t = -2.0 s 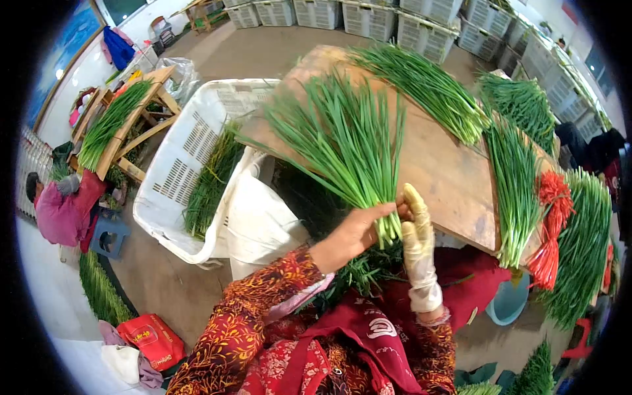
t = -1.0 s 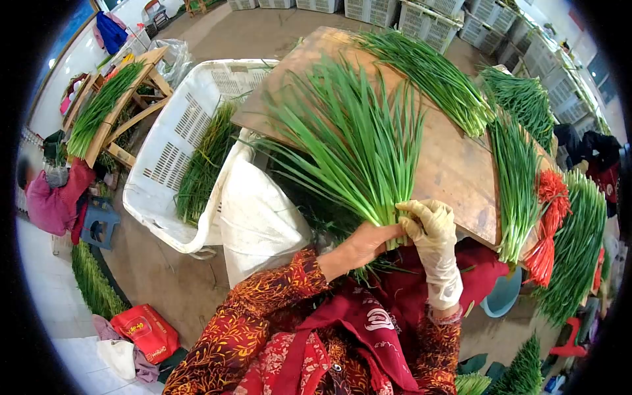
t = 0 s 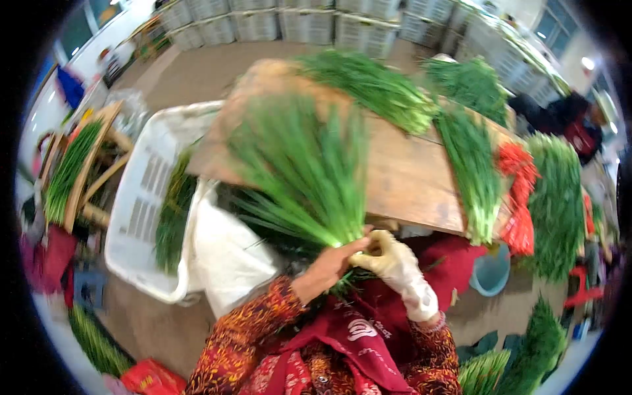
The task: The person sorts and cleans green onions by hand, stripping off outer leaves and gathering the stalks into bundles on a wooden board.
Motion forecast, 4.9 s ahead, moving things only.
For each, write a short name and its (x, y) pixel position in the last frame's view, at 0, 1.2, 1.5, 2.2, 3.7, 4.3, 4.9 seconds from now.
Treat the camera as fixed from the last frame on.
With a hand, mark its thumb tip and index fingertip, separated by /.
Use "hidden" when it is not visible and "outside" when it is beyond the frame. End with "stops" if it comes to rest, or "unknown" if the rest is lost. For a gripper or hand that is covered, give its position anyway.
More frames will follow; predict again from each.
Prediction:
bunch of green onions: (311, 178) (467, 165) (467, 169) (464, 176) (468, 160) stops
pile of green onions: (370, 89) (370, 89) (370, 89) (370, 89) (355, 74) (352, 83) (334, 103)
left hand: (364, 240)/(369, 232) (475, 162)/(458, 132) (477, 201)/(484, 189) (466, 189)/(462, 165) (341, 291)/(349, 278) (324, 262)/(330, 252) (321, 256)/(328, 248)
right hand: (353, 261)/(370, 240) (470, 222)/(462, 226) (470, 242)/(467, 242) (485, 217)/(485, 205) (386, 83)/(401, 69) (358, 83)/(378, 79) (393, 82)/(409, 82)

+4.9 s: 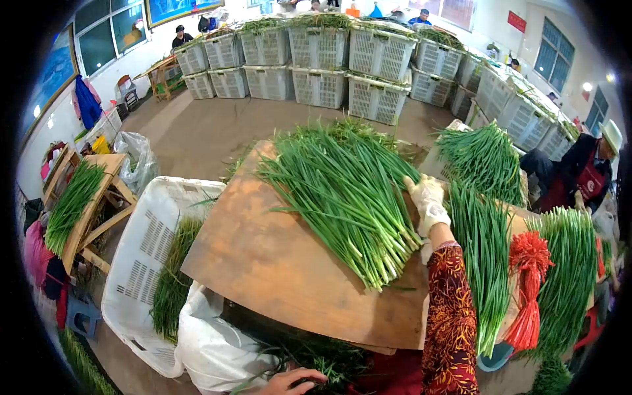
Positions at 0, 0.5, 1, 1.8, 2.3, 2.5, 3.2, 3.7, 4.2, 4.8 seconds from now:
pile of green onions: (341, 197) (321, 226) (311, 239) stops
bunch of green onions: hidden hidden hidden (281, 305) (280, 317) (264, 299) (286, 304) (255, 297) (277, 296) (266, 302)
left hand: (313, 384)/(320, 375) outside outside/(304, 391) (293, 345)/(310, 334) (287, 343)/(300, 334) (287, 342)/(298, 333) (310, 336)/(316, 337) (281, 329)/(289, 326) (303, 334)/(310, 333) (287, 342)/(300, 338)
right hand: (406, 178)/(423, 174) (360, 214)/(361, 200) (326, 309)/(318, 293) (316, 346)/(324, 343) (316, 363)/(306, 369) (311, 364)/(307, 373) (318, 355)/(323, 353) (350, 311)/(357, 306) (313, 337)/(324, 334) (322, 338)/(327, 340)

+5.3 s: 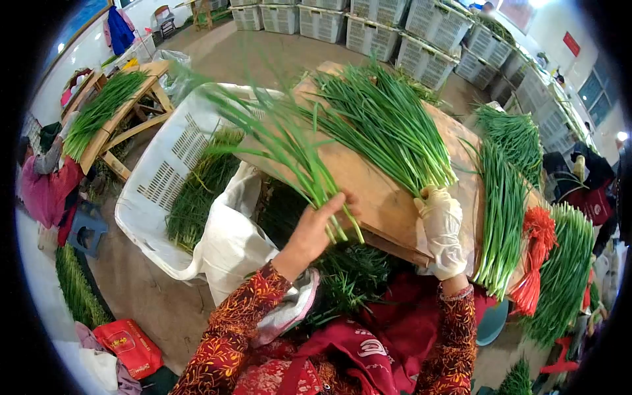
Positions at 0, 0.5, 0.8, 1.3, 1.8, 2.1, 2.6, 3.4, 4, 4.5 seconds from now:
bunch of green onions: (296, 158) (336, 168) (354, 175) (329, 166) (307, 159) (304, 157) (325, 176) (273, 162) (205, 166) (325, 161)
left hand: (339, 195)/(348, 194) (374, 212)/(378, 210) (384, 209)/(387, 206) (367, 202)/(366, 208) (354, 210)/(356, 208) (356, 208)/(356, 208) (356, 205)/(364, 209) (326, 195)/(334, 198) (266, 160)/(276, 147) (367, 206)/(374, 206)
right hand: (418, 200)/(426, 196) (416, 193)/(426, 195) (394, 220)/(395, 223) (395, 235)/(396, 233) (363, 220)/(368, 212) (364, 212)/(372, 207) (368, 212)/(366, 209) (387, 234)/(391, 229) (354, 345)/(365, 337) (427, 204)/(426, 204)

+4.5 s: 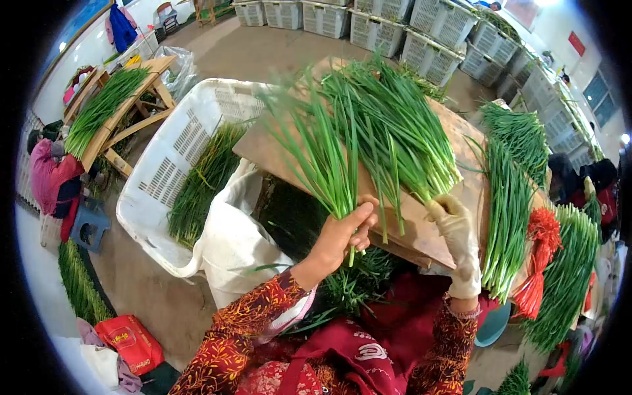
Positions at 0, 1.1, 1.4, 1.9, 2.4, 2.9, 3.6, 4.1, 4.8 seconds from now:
bunch of green onions: (324, 158) (344, 159) (324, 149) (353, 137) (329, 134) (341, 135) (372, 158) (322, 158) (167, 179)
left hand: (368, 205)/(375, 206) (389, 193)/(385, 206) (372, 174)/(368, 192) (395, 189)/(387, 187) (370, 186)/(365, 190) (367, 198)/(364, 208) (357, 215)/(355, 205) (354, 231)/(355, 229) (206, 170)/(218, 166)
right hand: (430, 204)/(429, 204) (410, 252)/(411, 249) (399, 293)/(406, 278) (396, 214)/(404, 213) (426, 249)/(432, 236) (399, 221)/(392, 228) (410, 224)/(400, 230) (359, 243)/(363, 240) (359, 294)/(368, 290)

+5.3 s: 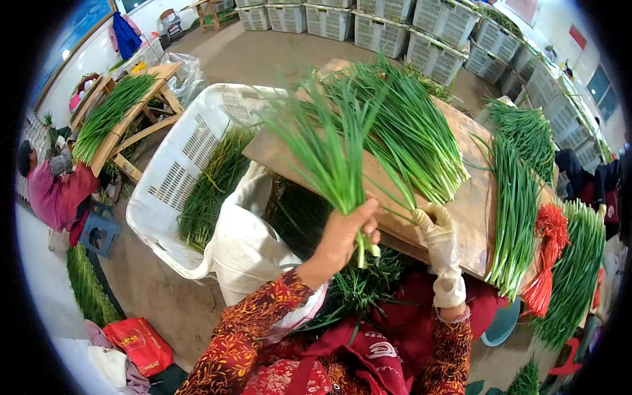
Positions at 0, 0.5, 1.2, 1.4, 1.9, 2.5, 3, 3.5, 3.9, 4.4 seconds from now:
bunch of green onions: (331, 158) (334, 160) (316, 146) (310, 146) (256, 158) (318, 149) (328, 164) (332, 167) (333, 168) (342, 163)
left hand: (374, 205)/(374, 201) (382, 201)/(381, 200) (369, 202)/(378, 192) (373, 210)/(379, 199) (328, 190)/(335, 197) (360, 181)/(361, 185) (370, 208)/(371, 205) (383, 209)/(384, 208) (376, 212)/(378, 212) (381, 218)/(382, 219)
right hand: (414, 214)/(417, 214) (398, 218)/(401, 212) (388, 217)/(375, 224) (392, 210)/(381, 212) (384, 242)/(364, 237) (430, 195)/(437, 194) (431, 199)/(438, 196) (394, 225)/(391, 229) (401, 229)/(393, 229) (391, 231)/(385, 232)

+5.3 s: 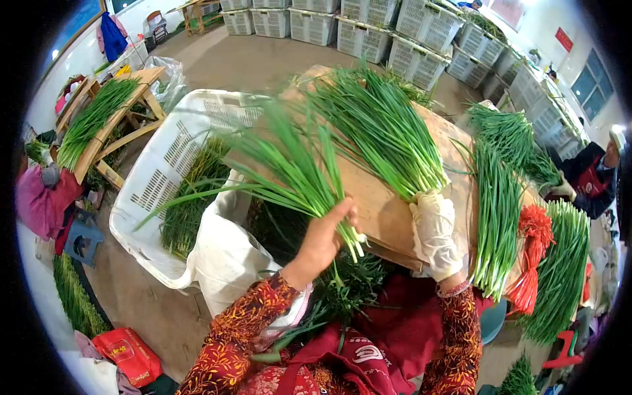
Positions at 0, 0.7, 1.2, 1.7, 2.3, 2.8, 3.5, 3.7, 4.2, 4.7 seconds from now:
bunch of green onions: (296, 170) (324, 175) (329, 171) (319, 170) (321, 171) (190, 142) (312, 168) (312, 172) (314, 173) (307, 169)
left hand: (349, 202)/(352, 200) (372, 224)/(371, 221) (375, 226)/(375, 217) (362, 214)/(363, 214) (363, 219)/(364, 214) (270, 165)/(280, 160) (365, 222)/(367, 222) (362, 224)/(365, 222) (359, 219)/(359, 213) (358, 217)/(357, 209)
right hand: (410, 206)/(418, 202) (387, 227)/(383, 230) (384, 222)/(382, 222) (367, 226)/(371, 212) (370, 229)/(368, 226) (360, 263)/(360, 261) (417, 207)/(422, 202) (397, 222)/(399, 221) (369, 243)/(374, 235) (374, 226)/(378, 224)

